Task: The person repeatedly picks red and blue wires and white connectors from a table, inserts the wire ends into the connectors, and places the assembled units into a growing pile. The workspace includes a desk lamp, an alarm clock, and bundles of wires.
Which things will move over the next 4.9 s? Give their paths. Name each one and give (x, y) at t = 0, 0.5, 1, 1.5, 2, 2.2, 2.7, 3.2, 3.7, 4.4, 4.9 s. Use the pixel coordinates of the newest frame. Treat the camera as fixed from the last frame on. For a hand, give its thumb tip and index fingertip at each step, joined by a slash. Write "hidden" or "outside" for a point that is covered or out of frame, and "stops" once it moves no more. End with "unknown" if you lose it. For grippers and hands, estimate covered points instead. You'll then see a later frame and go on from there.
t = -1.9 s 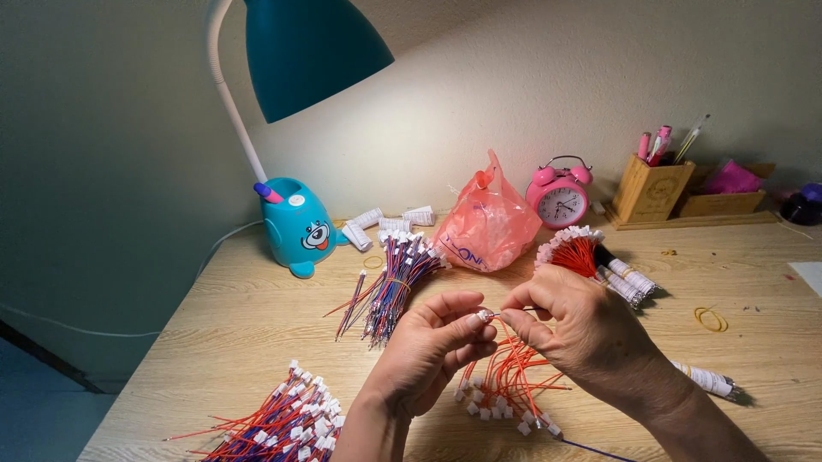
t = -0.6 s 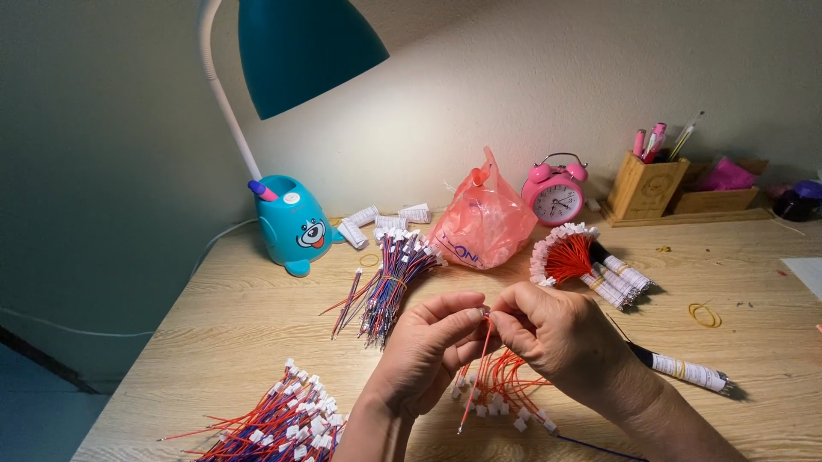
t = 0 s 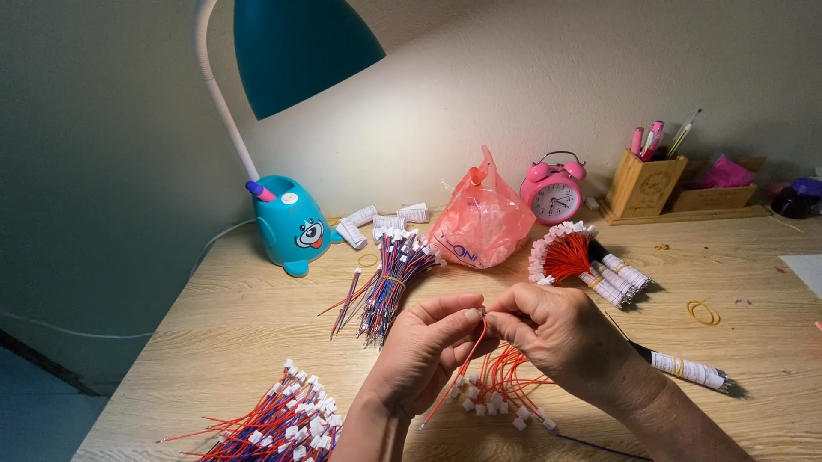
red wire with white connector: (461, 368) (496, 372) (414, 390) hidden hidden hidden hidden hidden hidden hidden hidden
red wire with white connector: hidden hidden hidden hidden (525, 389) (541, 377) (526, 330) (499, 322) (511, 324) (480, 318) (483, 323)
blue wire: (604, 447) (604, 447) (604, 447) (604, 447) (604, 447) (604, 447) (604, 447) (570, 437) (532, 383) (476, 304) (479, 313)
left hand: (478, 317)/(478, 303) (488, 315)/(487, 301) (370, 317)/(371, 288) (273, 374)/(293, 344) (264, 421)/(283, 435) (311, 397)/(320, 388) (534, 343)/(536, 296) (459, 293)/(457, 279) (461, 303)/(461, 289) (460, 310)/(454, 297) (457, 310)/(453, 299)
right hand: (489, 319)/(493, 324) (503, 317)/(504, 327) (448, 414)/(442, 434) (486, 436)/(506, 454) (550, 418)/(560, 426) (563, 392)/(574, 399) (527, 336)/(522, 332) (581, 447)/(598, 433) (584, 373)/(583, 381) (487, 308)/(483, 311) (490, 315)/(493, 325)

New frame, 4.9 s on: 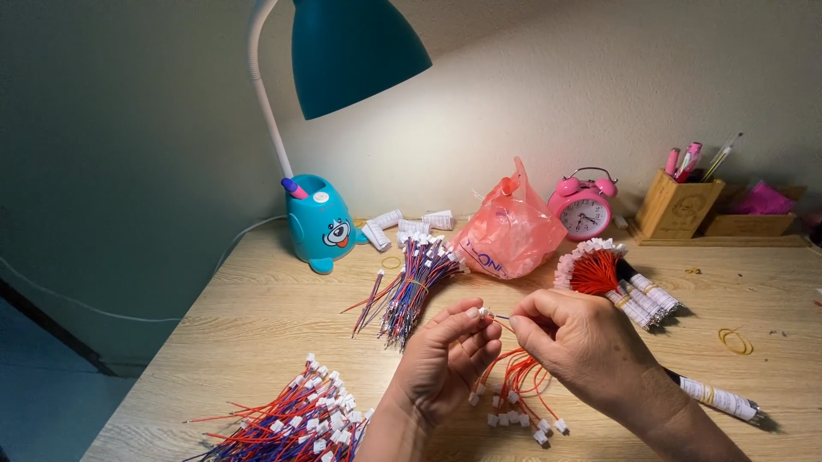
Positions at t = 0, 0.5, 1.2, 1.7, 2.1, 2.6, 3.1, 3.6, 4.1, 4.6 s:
red wire with white connector: hidden hidden hidden hidden hidden (539, 390) (548, 354) (529, 351) (512, 333) (530, 335)
left hand: (481, 315)/(477, 303) (483, 319)/(479, 306) (492, 320)/(487, 309) (495, 319)/(493, 308) (325, 265)/(313, 233) (309, 431)/(322, 417) (468, 382)/(482, 365) (533, 327)/(538, 305) (481, 313)/(489, 298) (474, 302)/(477, 306)
right hand: (515, 321)/(516, 332) (518, 324)/(526, 335) (515, 325)/(524, 330) (511, 326)/(527, 338) (486, 409)/(476, 419) (556, 425)/(568, 428) (589, 361)/(584, 352) (569, 333)/(577, 327) outside outside/(560, 460)

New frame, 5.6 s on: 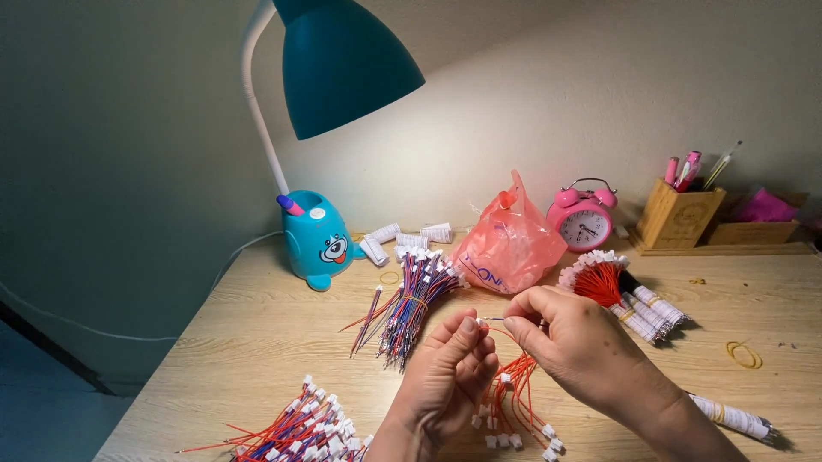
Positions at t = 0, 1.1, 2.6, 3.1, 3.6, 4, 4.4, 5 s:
red wire with white connector: (505, 334) (515, 353) (500, 371) (490, 375) hidden hidden hidden hidden
red wire with white connector: hidden hidden hidden hidden hidden (523, 401) (528, 362) (559, 357)
left hand: (476, 322)/(472, 315) (479, 330)/(481, 320) (484, 330)/(486, 321) (485, 331)/(487, 320) (335, 266)/(322, 235) (301, 435)/(316, 415) (332, 429)/(337, 398) (573, 372)/(578, 340)
right hand: (510, 324)/(512, 328) (511, 333)/(520, 343) (500, 336)/(512, 339) (497, 337)/(516, 352) (523, 418)/(513, 409) (533, 422)/(555, 415) (560, 389)/(567, 394) (562, 365)/(576, 362)

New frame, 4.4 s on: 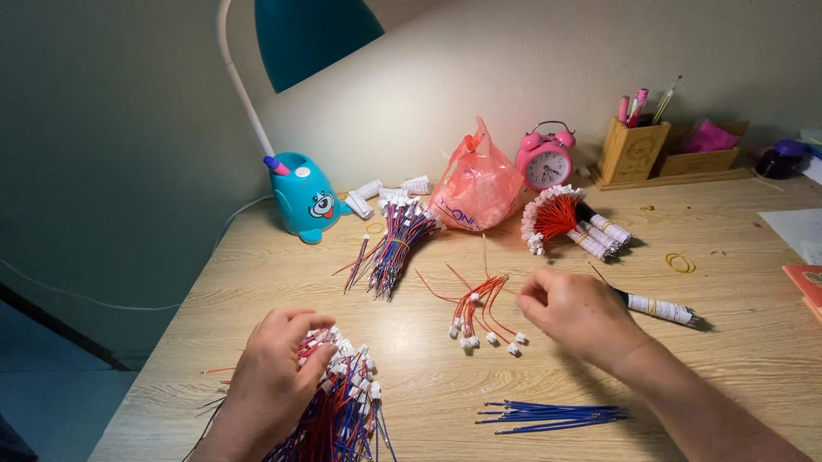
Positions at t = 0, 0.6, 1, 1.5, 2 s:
red wire with white connector: (495, 282) (508, 261) (484, 278) (500, 265) (489, 237)
left hand: (331, 345)/(333, 323) (518, 271)/(524, 248) (462, 257)/(463, 245) (456, 274)/(453, 264) (448, 268)/(455, 273)
right hand: (520, 300)/(528, 305) (511, 268)/(521, 263) (478, 284)/(474, 291) (526, 394)/(529, 381) (550, 409)/(543, 408)

